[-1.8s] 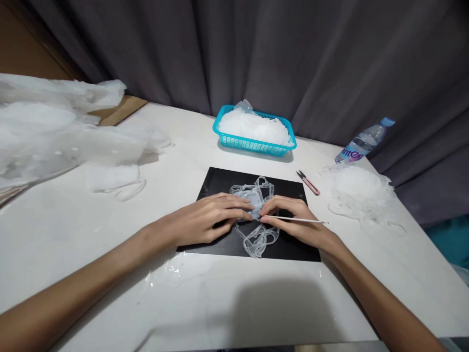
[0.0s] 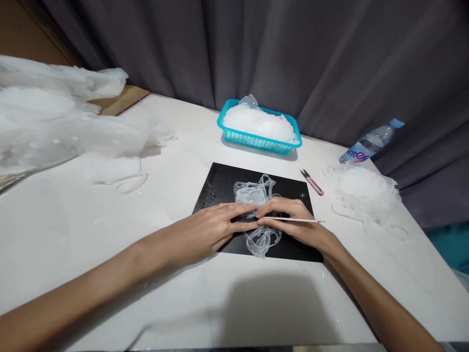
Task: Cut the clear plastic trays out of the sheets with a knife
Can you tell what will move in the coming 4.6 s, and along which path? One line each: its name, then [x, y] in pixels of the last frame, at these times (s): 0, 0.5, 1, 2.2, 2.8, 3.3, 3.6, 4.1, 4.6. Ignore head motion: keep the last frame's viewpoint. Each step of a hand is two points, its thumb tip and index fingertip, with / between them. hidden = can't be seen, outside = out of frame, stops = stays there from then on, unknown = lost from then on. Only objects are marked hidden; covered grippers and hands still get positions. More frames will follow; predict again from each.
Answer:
white craft knife: [289, 219] [291, 222] [317, 215] [293, 220] [286, 228] [282, 212] [311, 205] [294, 210] [281, 217]
clear plastic tray: [250, 198] [250, 198] [253, 201] [249, 199] [251, 200] [260, 225] [247, 201] [251, 197] [251, 218]
stringy plastic sheet offcut: [262, 236] [262, 236] [266, 231] [264, 230] [262, 232] [272, 218] [265, 221] [266, 220] [267, 226]
left hand: [230, 229]/[265, 226] [234, 229]/[265, 226] [247, 211]/[258, 199] [263, 208]/[260, 196] [265, 209]/[260, 195] [271, 235]/[266, 228] [265, 216]/[253, 197] [257, 199]/[253, 196] [261, 203]/[260, 215]
right hand: [261, 222]/[258, 223] [264, 220]/[259, 224] [286, 197]/[274, 208] [267, 205]/[267, 209] [268, 209]/[266, 211] [276, 199]/[280, 203] [281, 195]/[285, 199] [276, 196]/[281, 181] [269, 205]/[269, 193]

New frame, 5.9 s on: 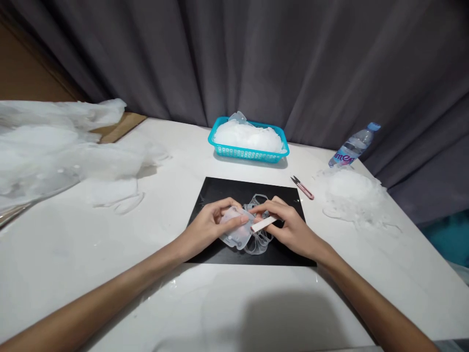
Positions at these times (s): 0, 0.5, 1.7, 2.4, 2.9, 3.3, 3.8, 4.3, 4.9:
white craft knife: [265, 223] [257, 233] [277, 227] [282, 230] [289, 220] [283, 226] [270, 213] [354, 174] [352, 176]
clear plastic tray: [236, 227] [240, 242] [245, 225] [247, 233] [249, 232] [249, 233] [244, 229] [242, 224] [236, 224]
stringy plastic sheet offcut: [259, 233] [257, 218] [254, 241] [261, 207] [261, 201] [263, 199] [261, 218] [337, 191] [339, 183]
left hand: [249, 218]/[243, 217] [255, 228]/[249, 234] [250, 225]/[244, 215] [248, 219]/[238, 223] [247, 215]/[238, 223] [245, 218]/[237, 223] [244, 218]/[243, 206] [242, 213]/[239, 203] [233, 210]/[235, 206]
right hand: [259, 221]/[248, 216] [259, 226]/[256, 230] [258, 220]/[260, 199] [260, 219]/[258, 220] [267, 210]/[261, 206] [260, 219]/[257, 213] [260, 219]/[259, 192] [340, 174]/[337, 175] [345, 169]/[354, 163]

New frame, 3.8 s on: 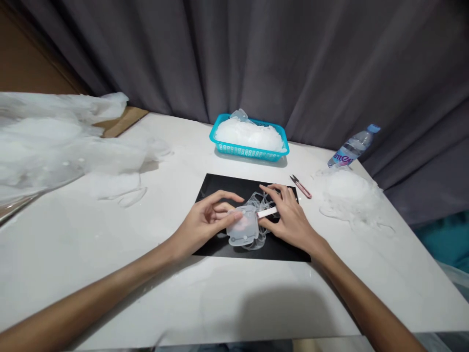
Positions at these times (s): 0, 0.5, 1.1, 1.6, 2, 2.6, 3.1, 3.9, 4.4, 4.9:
white craft knife: [268, 211] [350, 176] [348, 178] [289, 197] [287, 198] [280, 206] [280, 213] [265, 230] [267, 219] [279, 215]
clear plastic tray: [243, 226] [241, 221] [235, 221] [238, 111] hidden hidden hidden hidden hidden hidden
stringy plastic sheet offcut: [259, 215] [334, 191] [335, 184] hidden hidden hidden hidden hidden hidden hidden
clear plastic sheet of molded trays: [116, 172] [116, 172] [116, 172] [116, 172] [116, 172] [109, 163] [185, 195] [225, 242] [227, 238] [224, 238]
left hand: [243, 215]/[242, 203] [241, 210]/[239, 201] [233, 207]/[235, 204] [251, 107]/[241, 107] [181, 103]/[178, 103] [128, 144]/[125, 146] [188, 171]/[210, 175] [232, 205]/[252, 203] [225, 208]/[235, 196] [255, 209]/[247, 215]
right hand: [258, 216]/[258, 190] [337, 175]/[334, 176] [341, 171]/[351, 165] [290, 188]/[287, 187] [288, 189]/[285, 191] [279, 198]/[276, 200] [274, 203]/[271, 203] [261, 215]/[256, 204] [262, 209]/[264, 211] [264, 200]/[265, 195]

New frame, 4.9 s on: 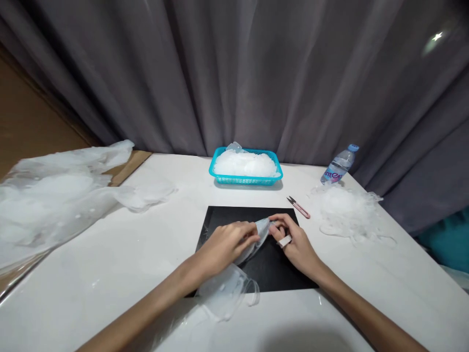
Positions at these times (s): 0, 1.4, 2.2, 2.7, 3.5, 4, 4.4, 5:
white craft knife: [285, 241] [285, 243] [281, 268] [300, 257] [262, 303] [292, 273] [309, 233] [290, 212]
clear plastic sheet of molded trays: [234, 269] [236, 264] [259, 273] [243, 259] [242, 260] [252, 258] stops
left hand: [261, 237]/[254, 244] [241, 220]/[236, 210] [261, 230]/[266, 229] [246, 221]/[248, 222] [251, 239]/[255, 223] [261, 248]/[261, 217] [269, 227]/[268, 211] [266, 236]/[268, 215]
right hand: [269, 228]/[269, 222] [274, 241]/[277, 229] [272, 240]/[263, 220] [268, 258]/[261, 232] [250, 288]/[251, 281] [277, 267]/[281, 267] [296, 222]/[283, 233] [269, 220]/[271, 223]

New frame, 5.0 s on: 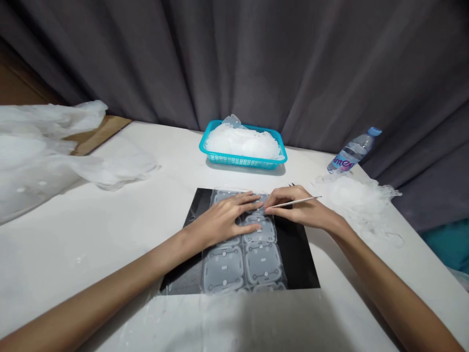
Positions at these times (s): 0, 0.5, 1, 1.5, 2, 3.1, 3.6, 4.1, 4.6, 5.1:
white craft knife: [292, 202] [293, 204] [289, 206] [287, 207] [286, 208] [284, 235] [286, 215] [307, 178] [286, 204] [279, 207]
clear plastic tray: [257, 203] [257, 203] [257, 203] [257, 203] [257, 203] [257, 203] [258, 200] [262, 181] [248, 199] [245, 213]
left hand: [261, 228]/[264, 203] [261, 228]/[264, 202] [262, 229]/[264, 204] [262, 228]/[265, 204] [262, 228]/[264, 203] [261, 227]/[264, 202] [261, 226]/[257, 182] [260, 213]/[248, 168] [253, 186]/[244, 190] [259, 198]/[252, 205]
right hand: [266, 211]/[268, 214] [269, 213]/[270, 215] [265, 213]/[264, 217] [266, 213]/[263, 218] [269, 213]/[269, 218] [267, 220]/[265, 222] [265, 205]/[261, 205] [281, 178]/[275, 181] [265, 195]/[260, 188] [259, 202]/[253, 203]

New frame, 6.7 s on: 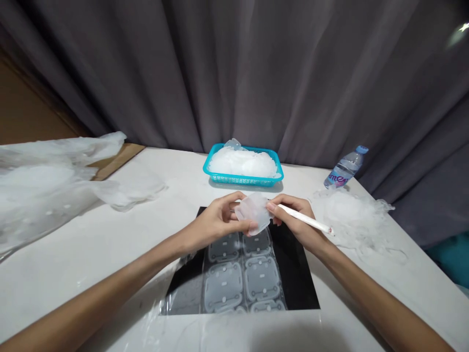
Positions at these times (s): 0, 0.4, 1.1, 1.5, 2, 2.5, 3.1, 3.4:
white craft knife: [302, 217] [294, 221] [300, 216] [295, 213] [298, 214] [299, 212] [322, 237] [326, 235]
clear plastic tray: [253, 213] [255, 226] [255, 224] [254, 222] [257, 226] [261, 227] [282, 259] [286, 256]
left hand: [260, 225]/[254, 211] [261, 225]/[259, 225] [258, 218]/[258, 217] [257, 217]/[252, 223] [258, 216]/[254, 221] [260, 221]/[256, 226] [282, 251]/[276, 255] [286, 247]/[281, 251]
right hand: [268, 204]/[268, 211] [262, 218]/[260, 216] [267, 212]/[267, 219] [268, 207]/[266, 215] [268, 210]/[269, 220] [271, 214]/[274, 220] [292, 243]/[295, 248] [296, 239]/[301, 244]

